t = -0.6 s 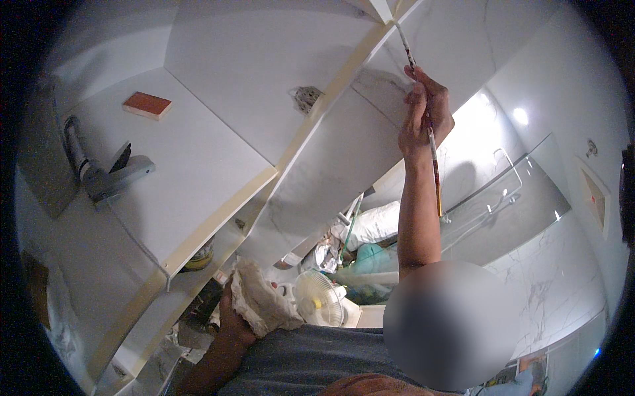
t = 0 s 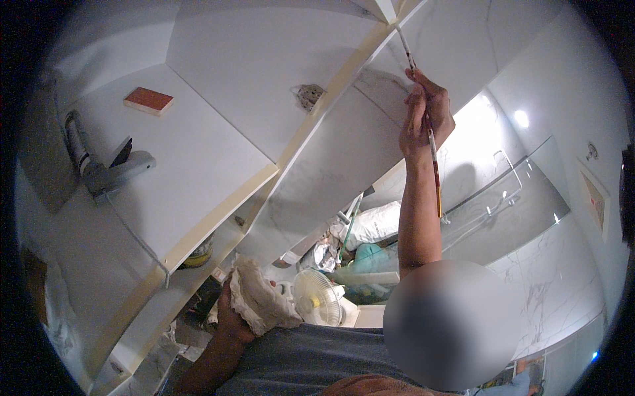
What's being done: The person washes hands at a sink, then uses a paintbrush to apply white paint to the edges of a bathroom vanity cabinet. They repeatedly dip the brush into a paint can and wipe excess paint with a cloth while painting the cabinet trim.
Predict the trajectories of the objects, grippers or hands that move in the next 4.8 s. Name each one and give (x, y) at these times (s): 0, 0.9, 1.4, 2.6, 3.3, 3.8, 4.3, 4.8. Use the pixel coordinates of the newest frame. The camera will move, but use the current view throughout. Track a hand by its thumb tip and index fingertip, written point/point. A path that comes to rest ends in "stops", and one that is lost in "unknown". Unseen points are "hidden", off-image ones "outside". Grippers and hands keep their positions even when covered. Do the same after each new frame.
thin long-handled paintbrush: (428, 119) (427, 121) (426, 124) (427, 127) (428, 127) (427, 131) (434, 135) (427, 132)
left hand: (239, 281)/(257, 271) (235, 281)/(257, 272) (242, 285)/(260, 274) (229, 272)/(256, 267) (226, 271)/(254, 266) (231, 276)/(258, 270) (251, 286)/(266, 273) (231, 273)/(259, 268)
right hand: (416, 90)/(414, 76) (414, 93)/(412, 78) (414, 97)/(410, 82) (419, 94)/(414, 89) (421, 95)/(414, 89) (415, 105)/(408, 92) (422, 106)/(414, 99) (417, 99)/(410, 92)

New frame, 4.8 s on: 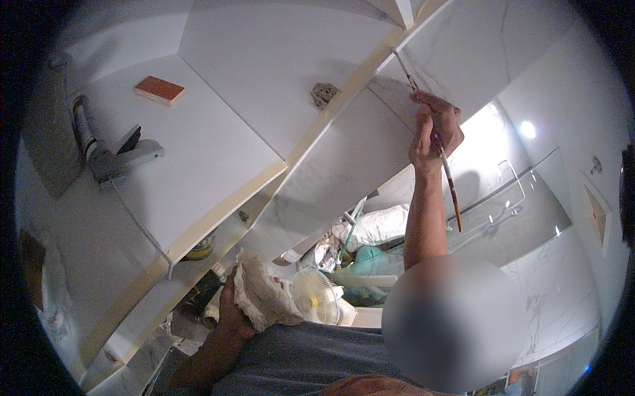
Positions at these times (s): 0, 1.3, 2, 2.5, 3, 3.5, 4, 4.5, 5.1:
thin long-handled paintbrush: (437, 138) (429, 146) (431, 142) (429, 150) (433, 154) (428, 152) (428, 157) (426, 157) (451, 142)
left hand: (233, 268)/(261, 265) (234, 271)/(260, 266) (242, 270)/(266, 265) (232, 269)/(261, 265) (238, 271)/(264, 265) (236, 269)/(262, 264) (244, 274)/(266, 267) (240, 271)/(265, 267) (240, 256)/(259, 256)
right hand: (429, 104)/(422, 97) (416, 121)/(409, 109) (425, 115)/(417, 108) (417, 121)/(408, 113) (417, 124)/(409, 118) (413, 124)/(405, 117) (406, 131)/(400, 128) (406, 131)/(397, 127) (443, 115)/(435, 108)

